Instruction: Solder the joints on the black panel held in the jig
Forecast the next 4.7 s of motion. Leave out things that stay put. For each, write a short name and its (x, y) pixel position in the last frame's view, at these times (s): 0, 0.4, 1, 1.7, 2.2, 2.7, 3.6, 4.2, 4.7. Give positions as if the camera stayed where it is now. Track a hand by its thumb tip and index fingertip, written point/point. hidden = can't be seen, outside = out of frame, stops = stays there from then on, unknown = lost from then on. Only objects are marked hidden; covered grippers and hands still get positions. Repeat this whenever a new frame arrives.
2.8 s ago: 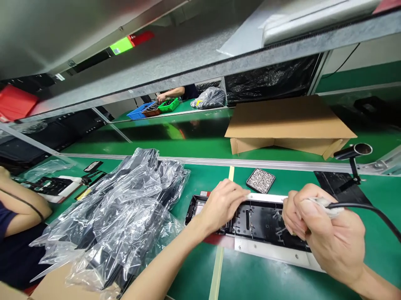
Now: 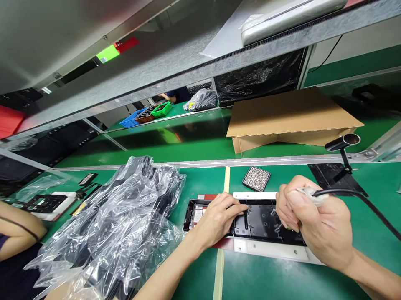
soldering iron with yellow handle: hidden (298, 204) (309, 215) hidden hidden (303, 206) (310, 209) (305, 210) (300, 209)
left hand: (240, 213)/(250, 208) (241, 212)/(251, 210) (248, 206)/(254, 200) (212, 196)/(214, 189) (207, 191)/(208, 185) (213, 185)/(214, 182) (211, 191)/(213, 187) stops

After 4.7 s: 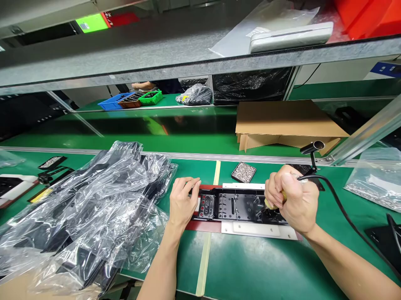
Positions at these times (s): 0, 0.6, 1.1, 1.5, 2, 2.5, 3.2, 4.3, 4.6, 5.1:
soldering iron with yellow handle: (278, 197) (280, 197) (277, 194) (274, 191) (270, 191) (271, 193) stops
left hand: (198, 183)/(201, 180) (200, 186)/(203, 182) (245, 177)/(253, 168) (295, 189)/(303, 174) (294, 182)/(295, 181) (296, 186)/(297, 184) (296, 186)/(302, 187) (299, 187)/(301, 187) stops
right hand: (281, 172)/(283, 191) (283, 173)/(286, 193) (275, 172)/(276, 192) (300, 177)/(270, 203) (307, 178)/(269, 196) (306, 180)/(269, 199) (301, 183)/(266, 205) (307, 184)/(273, 204) stops

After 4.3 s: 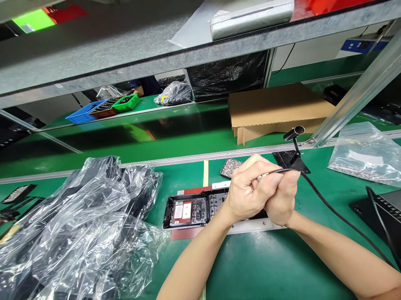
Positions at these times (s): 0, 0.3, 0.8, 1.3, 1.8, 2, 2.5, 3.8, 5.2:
left hand: (283, 178)/(287, 176) (286, 180)/(288, 178) (285, 178)/(287, 177) (284, 179)/(288, 178) (289, 182)/(287, 179) (288, 184)/(285, 179) (290, 185)/(287, 179) (292, 188)/(289, 181) (288, 182)/(288, 182)
right hand: (291, 172)/(264, 196) (295, 172)/(265, 198) (293, 171)/(264, 197) (292, 172)/(261, 197) (292, 172)/(262, 199) (292, 173)/(262, 198) (295, 175)/(264, 201) (295, 177)/(261, 198) (299, 178)/(259, 197)

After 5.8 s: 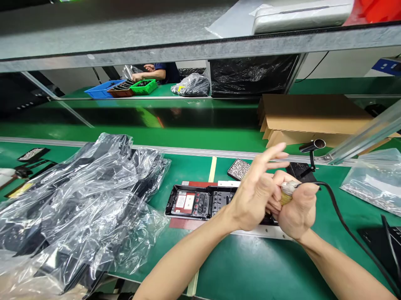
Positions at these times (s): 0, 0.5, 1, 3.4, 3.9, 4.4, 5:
soldering iron with yellow handle: (284, 197) (287, 198) (292, 198) hidden (292, 197) stops
left hand: (270, 178)/(284, 145) (204, 183)/(202, 177) (208, 187)/(206, 182) unknown
right hand: (311, 181)/(277, 200) (334, 181)/(291, 201) (340, 180)/(298, 203) unknown

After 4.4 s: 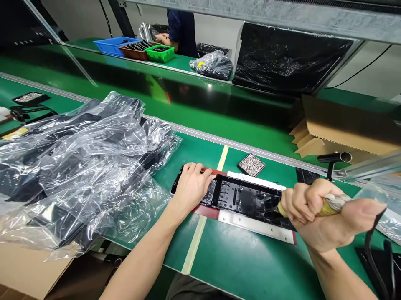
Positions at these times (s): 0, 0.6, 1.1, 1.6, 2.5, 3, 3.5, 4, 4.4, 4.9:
right hand: (385, 200)/(317, 213) (390, 201)/(316, 213) (390, 202)/(316, 214) (393, 206)/(316, 217) (387, 205)/(314, 217) (381, 203)/(314, 216) (378, 206)/(311, 216) (377, 207)/(310, 218) (374, 206)/(310, 217) (377, 203)/(311, 217)

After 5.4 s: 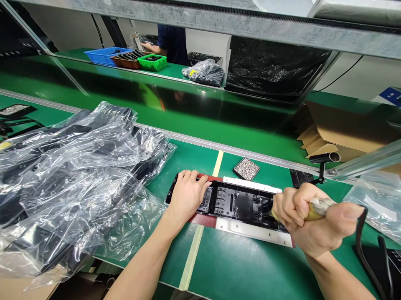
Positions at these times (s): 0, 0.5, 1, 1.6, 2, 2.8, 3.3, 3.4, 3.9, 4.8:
soldering iron with yellow handle: (303, 212) (303, 211) (301, 209) (304, 208) (301, 207) (299, 210) (299, 209) (302, 209) (318, 210) (293, 187)
right hand: (365, 203)/(306, 218) (358, 201)/(306, 218) (354, 197)/(304, 217) (338, 189)/(304, 216) (330, 185)/(302, 210) (336, 187)/(303, 219) (329, 187)/(303, 216) (330, 187)/(308, 219) (377, 184)/(332, 217) (325, 160)/(299, 188)

